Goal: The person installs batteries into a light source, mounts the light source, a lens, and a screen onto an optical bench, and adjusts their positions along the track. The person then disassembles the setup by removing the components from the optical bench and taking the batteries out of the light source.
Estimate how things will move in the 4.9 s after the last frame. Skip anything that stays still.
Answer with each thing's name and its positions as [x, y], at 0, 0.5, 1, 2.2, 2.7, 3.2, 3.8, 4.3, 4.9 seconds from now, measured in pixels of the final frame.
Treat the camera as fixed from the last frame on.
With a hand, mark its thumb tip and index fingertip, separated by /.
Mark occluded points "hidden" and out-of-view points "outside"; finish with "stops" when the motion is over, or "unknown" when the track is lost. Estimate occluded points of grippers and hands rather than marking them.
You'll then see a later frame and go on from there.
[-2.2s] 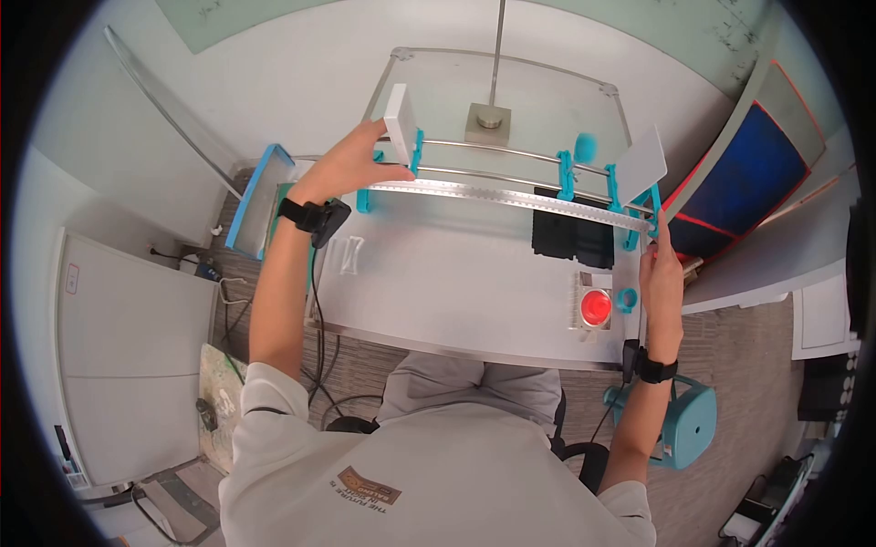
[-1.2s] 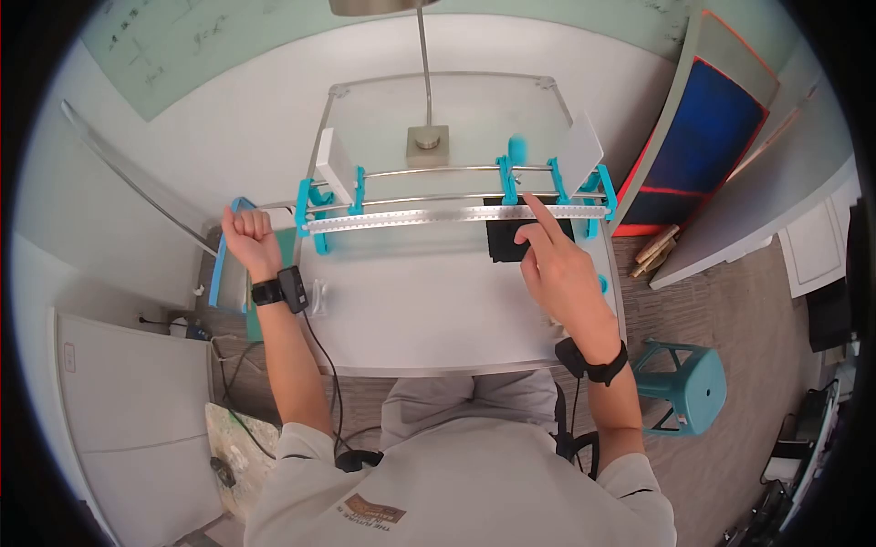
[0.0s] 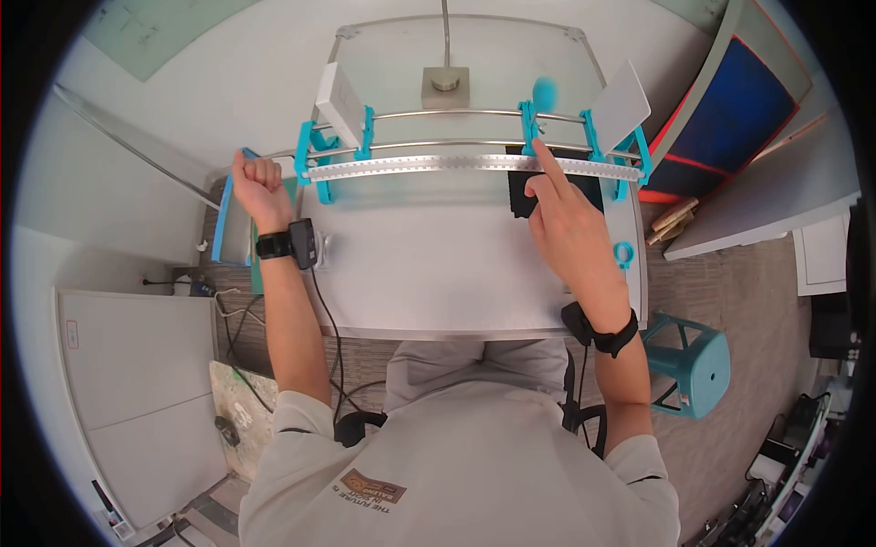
teal lens holder on sliding carriage: [532, 116] [518, 116] [503, 115] [486, 114] stops
small red cylinder: [592, 265] [592, 265] [592, 265] [592, 265] [592, 265] [592, 265] [592, 265] [590, 269] [547, 266]
left hand: [235, 151]/[248, 182] [234, 151]/[247, 180] [233, 152]/[245, 180] [232, 152]/[245, 180] [231, 151]/[244, 181] [220, 161]/[233, 200] [320, 207]/[320, 248] [329, 201]/[329, 238] [348, 207]/[346, 248]
right hand: [544, 212]/[542, 197] [533, 213]/[531, 200] [520, 212]/[515, 199] [508, 213]/[502, 199] [551, 235]/[550, 215] [671, 237]/[667, 269] [668, 238]/[664, 270] [597, 272]/[618, 246] [542, 281]/[557, 261]

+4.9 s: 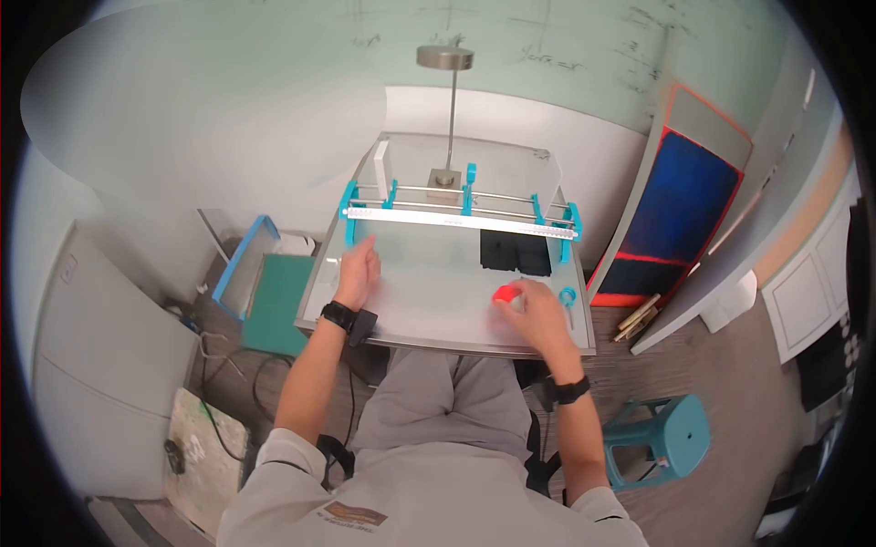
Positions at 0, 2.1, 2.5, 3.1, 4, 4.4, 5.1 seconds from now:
small red cylinder: [505, 294] [420, 289] [420, 289] [420, 289] [424, 288] [440, 291] [440, 290]
teal ring lens with metal stem: [568, 297] [568, 297] [568, 297] [567, 296] [585, 284] [495, 295] [493, 300]
right hand: [501, 303]/[512, 289] [528, 308]/[542, 280] [531, 304]/[547, 276] [571, 311]/[584, 308] [584, 309]/[579, 315] [502, 317]/[493, 325] [497, 324]/[492, 318]

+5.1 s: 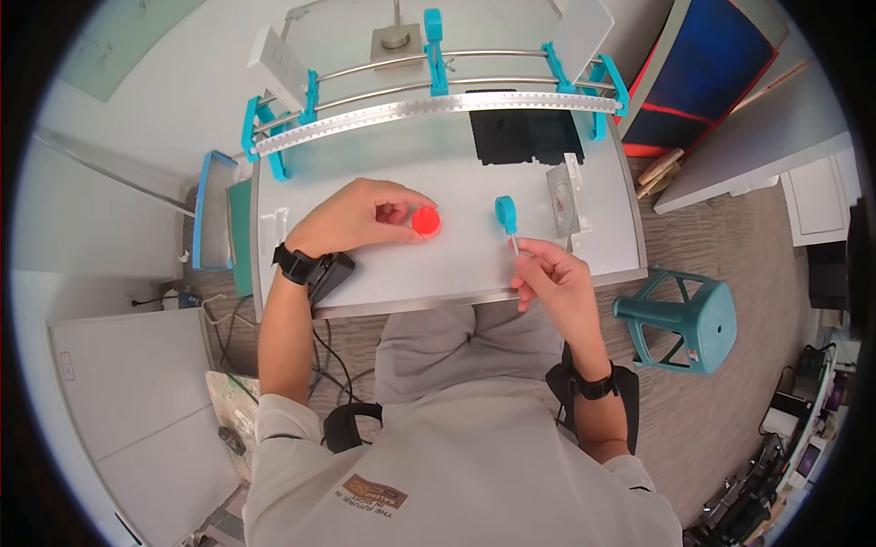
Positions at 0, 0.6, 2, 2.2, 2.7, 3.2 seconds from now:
left hand: [418, 240]/[429, 212] [418, 240]/[431, 212] [415, 244]/[431, 214] [415, 246]/[430, 213] [349, 152]/[328, 187] [348, 149]/[326, 186]

